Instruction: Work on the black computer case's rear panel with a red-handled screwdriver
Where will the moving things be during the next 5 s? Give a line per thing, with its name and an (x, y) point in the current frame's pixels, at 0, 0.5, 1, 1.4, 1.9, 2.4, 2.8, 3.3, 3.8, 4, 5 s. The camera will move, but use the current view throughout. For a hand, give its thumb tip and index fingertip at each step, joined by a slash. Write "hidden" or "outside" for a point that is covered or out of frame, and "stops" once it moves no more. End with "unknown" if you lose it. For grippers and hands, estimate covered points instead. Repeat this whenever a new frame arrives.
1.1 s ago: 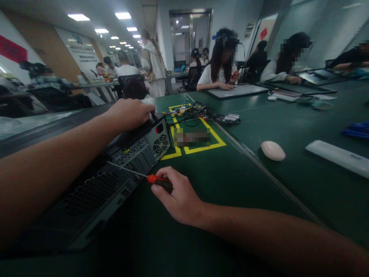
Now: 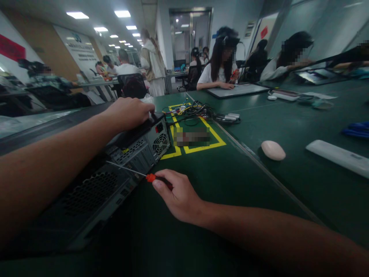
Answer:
right hand: (153, 181)/(151, 181) (153, 187)/(154, 180) (152, 187)/(154, 180) (152, 185)/(153, 179) (153, 184)/(152, 179) (154, 182)/(151, 182) (149, 191)/(155, 182) (152, 188)/(155, 182) stops

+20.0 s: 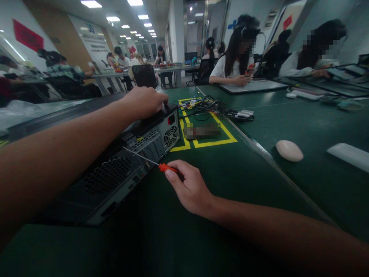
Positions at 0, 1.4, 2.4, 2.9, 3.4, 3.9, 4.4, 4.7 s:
right hand: (166, 171)/(163, 171) (165, 175)/(167, 171) (162, 178)/(164, 169) (165, 176)/(166, 171) (165, 177)/(166, 171) (164, 176)/(164, 173) (166, 172)/(162, 171) (164, 178)/(166, 170)

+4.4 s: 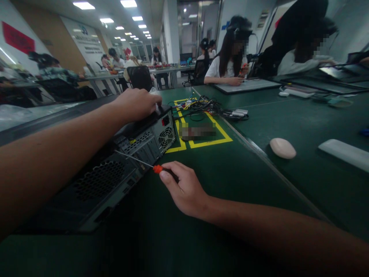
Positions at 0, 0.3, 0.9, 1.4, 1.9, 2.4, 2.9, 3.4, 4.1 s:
right hand: (160, 173)/(157, 172) (159, 179)/(161, 171) (160, 177)/(161, 172) (159, 174)/(158, 171) (159, 180)/(162, 171) (160, 177)/(161, 171) stops

